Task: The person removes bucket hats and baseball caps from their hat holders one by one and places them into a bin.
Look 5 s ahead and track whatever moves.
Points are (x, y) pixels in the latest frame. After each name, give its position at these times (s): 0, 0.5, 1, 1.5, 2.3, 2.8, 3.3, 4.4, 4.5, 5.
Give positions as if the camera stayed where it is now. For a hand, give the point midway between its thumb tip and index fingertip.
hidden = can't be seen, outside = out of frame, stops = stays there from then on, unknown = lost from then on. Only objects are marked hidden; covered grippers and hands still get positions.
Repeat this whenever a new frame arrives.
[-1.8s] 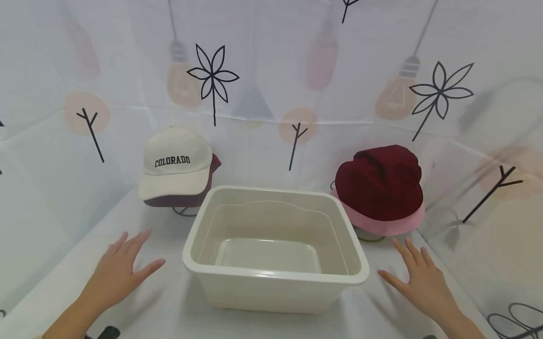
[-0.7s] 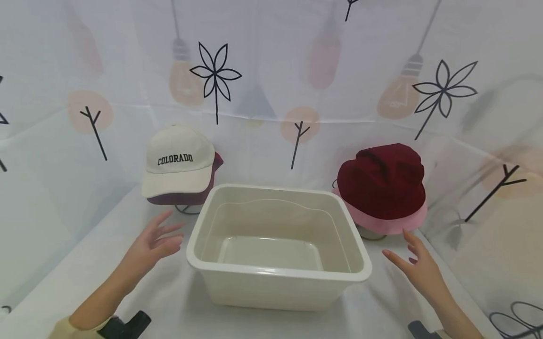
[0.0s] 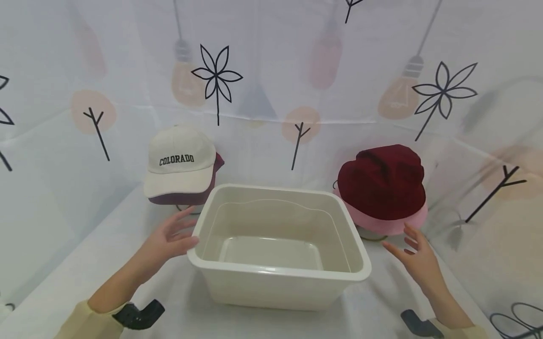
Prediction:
right hand: (405, 233) (409, 226) (411, 216) (414, 204) (421, 187) (428, 180) (426, 172) (423, 170) (424, 169) (431, 161)

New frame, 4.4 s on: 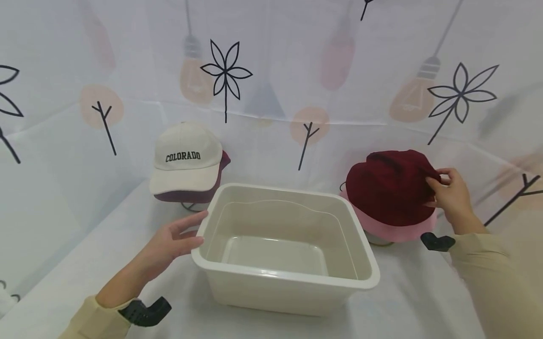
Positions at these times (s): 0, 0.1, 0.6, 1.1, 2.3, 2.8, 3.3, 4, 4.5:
dark red baseball cap: (393, 186) (392, 186) (397, 184) (403, 176) (414, 155) (411, 158) (396, 165) (359, 178) (335, 191)
right hand: (437, 175) (438, 174) (446, 166) (457, 156) (482, 128) (480, 126) (463, 128) (418, 137) (387, 146)

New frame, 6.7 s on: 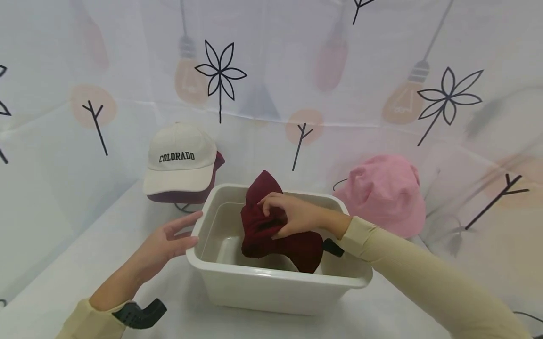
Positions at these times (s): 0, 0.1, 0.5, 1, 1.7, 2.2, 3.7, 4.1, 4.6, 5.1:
dark red baseball cap: (273, 231) (269, 233) (254, 245) stops
right hand: (278, 230) (275, 236) (264, 251) (262, 241) (284, 234) (310, 228) (378, 229) (385, 229) (396, 222) (404, 216)

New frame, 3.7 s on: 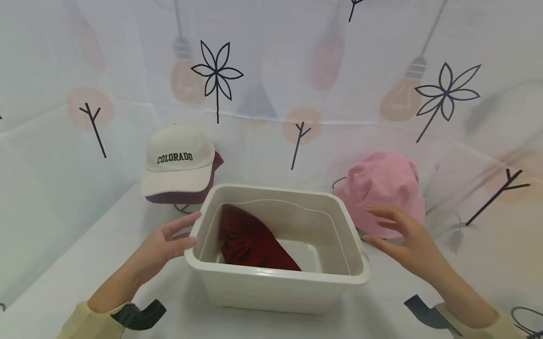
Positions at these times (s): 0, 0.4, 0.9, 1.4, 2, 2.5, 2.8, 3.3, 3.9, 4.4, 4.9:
right hand: (376, 226) (383, 227) (395, 220) (403, 214) (408, 206) (411, 195) (415, 189) (415, 185) (417, 191) (423, 187) (429, 176)

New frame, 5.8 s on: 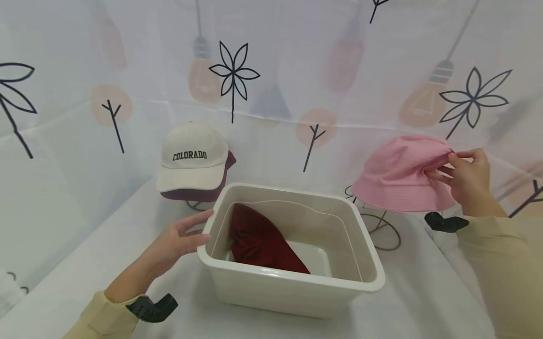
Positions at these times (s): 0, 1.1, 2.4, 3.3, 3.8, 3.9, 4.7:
pink bucket hat: (406, 174) (405, 157) (358, 179) (308, 216) (289, 225) (285, 227) (272, 232)
right hand: (460, 152) (473, 129) (424, 144) (356, 173) (324, 185) (317, 190) (290, 220)

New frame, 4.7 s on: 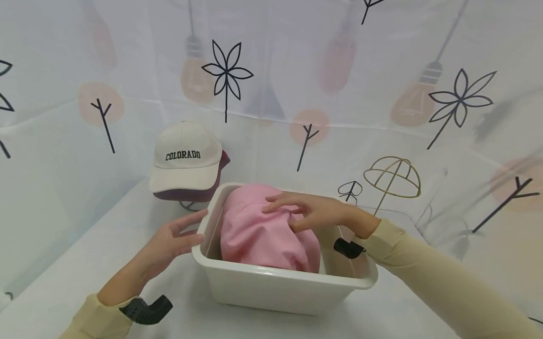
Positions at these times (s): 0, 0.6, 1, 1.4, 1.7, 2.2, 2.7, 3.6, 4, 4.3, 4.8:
pink bucket hat: (267, 232) (254, 244) stops
right hand: (284, 219) (270, 242) (270, 246) (275, 237) (281, 232) (304, 226) (334, 231) (365, 238) (367, 226) stops

